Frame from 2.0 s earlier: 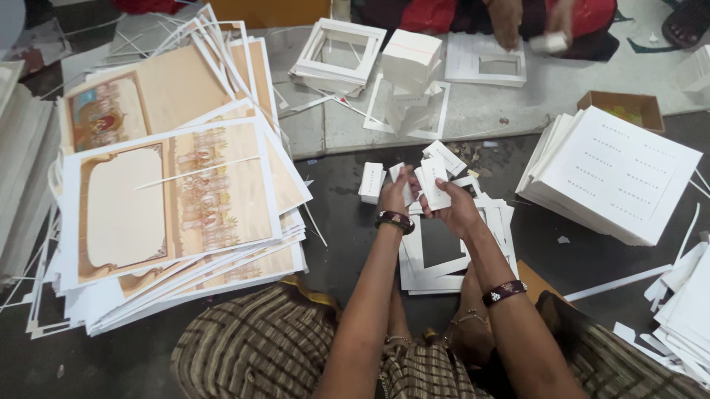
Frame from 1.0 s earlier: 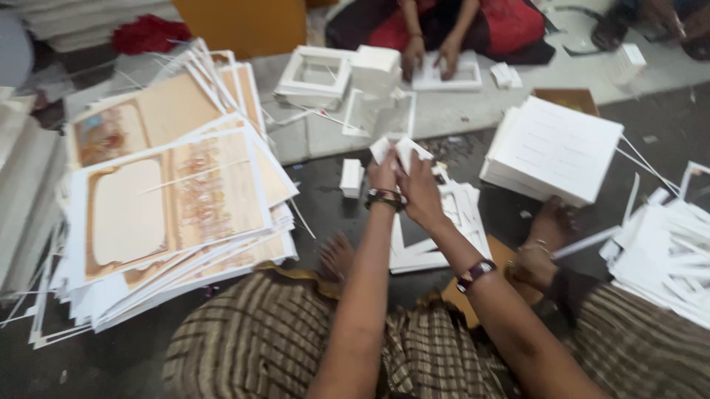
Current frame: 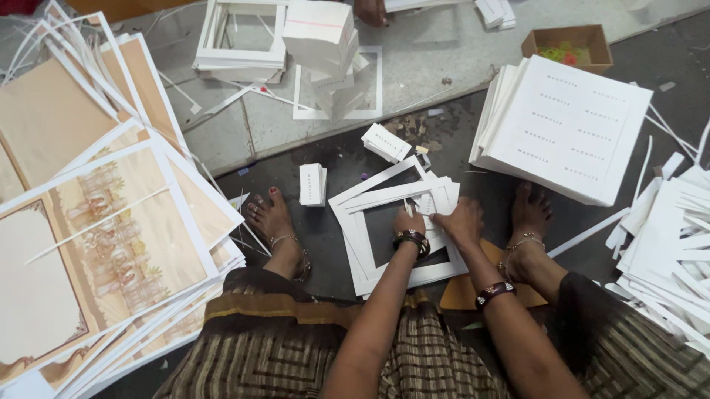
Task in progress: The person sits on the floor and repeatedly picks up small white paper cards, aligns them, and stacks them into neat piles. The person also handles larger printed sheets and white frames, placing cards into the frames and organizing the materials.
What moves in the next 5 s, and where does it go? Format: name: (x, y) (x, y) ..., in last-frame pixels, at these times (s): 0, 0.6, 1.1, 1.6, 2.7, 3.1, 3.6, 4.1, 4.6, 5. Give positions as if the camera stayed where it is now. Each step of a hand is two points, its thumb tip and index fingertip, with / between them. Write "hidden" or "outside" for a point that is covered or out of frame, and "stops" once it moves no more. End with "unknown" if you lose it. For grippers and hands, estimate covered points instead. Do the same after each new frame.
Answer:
stack of white paper frames: (399, 231) (397, 238) (396, 234) (405, 235) (440, 218) (491, 160) hidden hidden hidden hidden
bundle of white printed cards: (412, 208) (418, 215) (413, 215) (416, 214) (435, 198) (368, 141) (395, 150) (415, 176) (389, 190) (386, 175)
left hand: (418, 207)/(410, 203) (425, 214)/(407, 211) (422, 209)/(415, 208) (419, 205)/(410, 207) (435, 209)/(428, 193) (363, 150)/(349, 124) (389, 155)/(379, 134) (412, 186)/(410, 166) (386, 187)/(378, 170) (381, 177)/(371, 160)
right hand: (427, 215)/(460, 197) (424, 219)/(427, 207) (425, 225)/(428, 199) (438, 229)/(441, 189) (463, 190)/(458, 183) (551, 141)/(552, 143) (555, 123)/(548, 112) (426, 157)/(426, 141) (444, 138)/(447, 131) (400, 166)/(408, 147)

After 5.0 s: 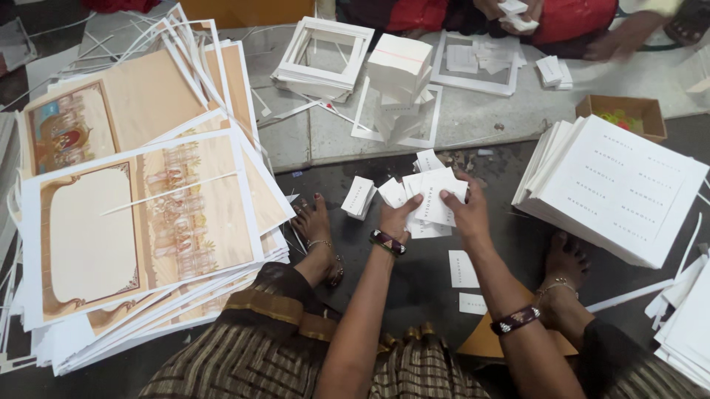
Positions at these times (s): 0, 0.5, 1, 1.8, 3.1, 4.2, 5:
bundle of white printed cards: (427, 197) (425, 221) (429, 234) (430, 209) (422, 238) (417, 259) (415, 236)
square white double card: (463, 268) (463, 268) (463, 268) (463, 268) (463, 268) (465, 251) (433, 228)
left hand: (422, 198)/(414, 182) (419, 222)/(414, 207) (423, 237)/(421, 221) (424, 211)/(416, 206) (432, 215)/(435, 221) (433, 241)/(433, 244) (415, 211)/(422, 210)
right hand: (443, 191)/(452, 175) (431, 224)/(431, 207) (436, 238)/(455, 202) (433, 204)/(442, 205) (448, 224)/(460, 222) (450, 243)/(454, 234) (429, 225)/(437, 217)

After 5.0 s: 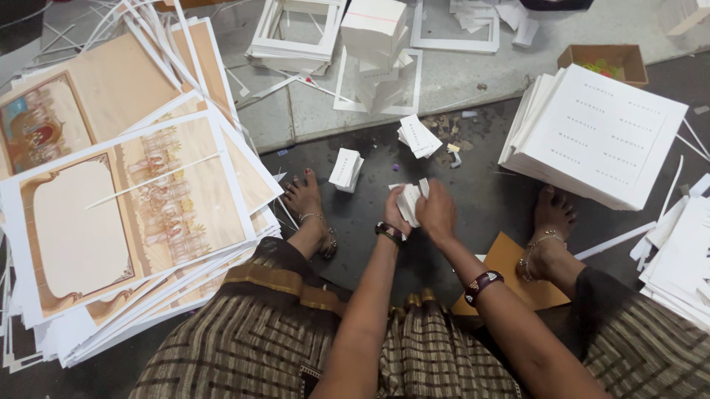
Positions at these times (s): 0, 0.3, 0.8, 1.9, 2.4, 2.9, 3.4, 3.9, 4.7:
bundle of white printed cards: (407, 204) (400, 199) (412, 199) (415, 207) (421, 201) (423, 210) (418, 205) (386, 195) (390, 195)
square white double card: (422, 191) (446, 182) hidden hidden hidden hidden hidden hidden hidden
left hand: (405, 179)/(412, 177) (403, 182)/(410, 176) (419, 187)/(420, 183) (405, 176)/(423, 172) (416, 214)/(410, 184) (417, 223)/(406, 190) (403, 209)/(411, 184) (378, 207)/(378, 191) (424, 201)/(429, 191)
right hand: (419, 190)/(426, 181) (431, 170)/(431, 163) (429, 200)/(435, 185) (409, 199)/(406, 189) (416, 208)/(434, 170) (423, 218)/(430, 181) (417, 206)/(416, 186) (378, 191)/(384, 186) (625, 182)/(633, 194)

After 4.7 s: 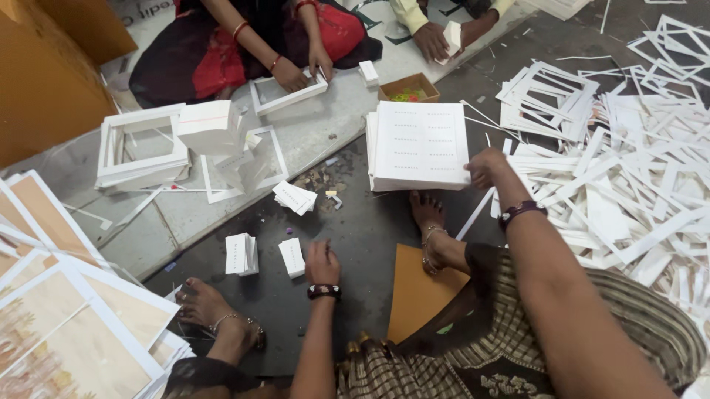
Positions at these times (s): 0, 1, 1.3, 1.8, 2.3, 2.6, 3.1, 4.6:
batch of white printed card sheets: (420, 143) (422, 136) (420, 136) (418, 141) (420, 141) (415, 137) (411, 145) (398, 209)
left hand: (329, 247)/(329, 236) (333, 239)/(331, 227) (353, 243)/(349, 234) (379, 239)/(374, 232) (343, 202)/(340, 192) (350, 206)/(347, 200) (363, 194)/(362, 197) (362, 228)/(357, 215)
right hand: (457, 167)/(467, 172) (443, 138)/(443, 143) (445, 141)/(443, 147) (442, 162)/(448, 173) (438, 154)/(444, 157) (436, 142)/(438, 151) (432, 173)/(435, 179) (427, 238)/(423, 231)

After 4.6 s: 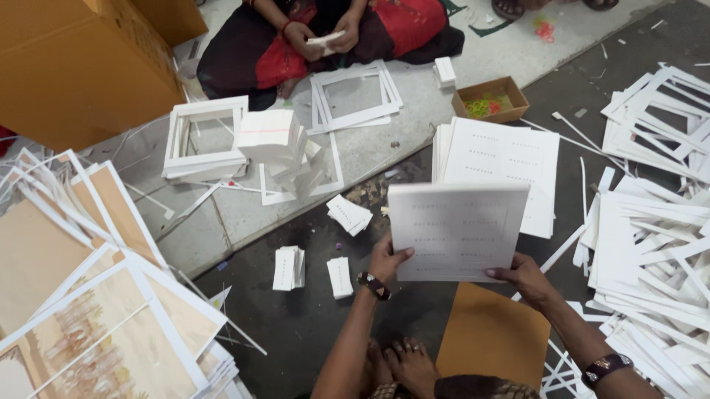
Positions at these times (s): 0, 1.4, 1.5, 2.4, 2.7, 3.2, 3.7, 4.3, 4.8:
batch of white printed card sheets: (457, 233) (438, 283) (438, 291) (429, 307) stops
left hand: (414, 247)/(410, 231) (401, 277)/(400, 266) (405, 283)/(404, 270) (404, 282)/(404, 275) (406, 280)/(410, 270) (403, 280)/(410, 269) (399, 267)/(408, 264) (379, 253)/(381, 260) (401, 285)/(395, 263)
right hand: (487, 269)/(482, 258) (463, 292)/(458, 282) (463, 298)/(456, 288) (404, 254)/(407, 254) (409, 255)/(416, 260) (414, 243)/(413, 252) (407, 279)/(415, 263) (404, 277)/(412, 269) (411, 281)/(411, 269)

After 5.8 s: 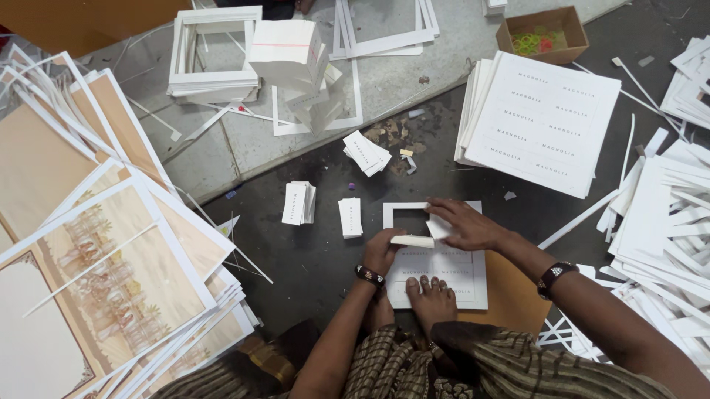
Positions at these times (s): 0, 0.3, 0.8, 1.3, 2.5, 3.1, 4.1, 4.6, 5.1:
thick block of white printed cards: (413, 241) (417, 241) (379, 209) (429, 232) (420, 232) (432, 243) (401, 239) (420, 249) (416, 227)
left hand: (402, 243)/(402, 231) (403, 243)/(404, 232) (376, 216)/(371, 208) (422, 238)/(419, 221) (416, 224)/(407, 222) (417, 227)/(420, 216) (387, 212)/(413, 204) (393, 217)/(426, 209) (414, 227)/(411, 218)
right hand: (439, 241)/(426, 207) (442, 238)/(427, 212) (452, 234)/(438, 205) (436, 248)/(435, 233) (428, 233)/(424, 227) (431, 236)/(425, 220) (459, 213)/(447, 208) (416, 236)/(415, 219) (429, 224)/(429, 210)

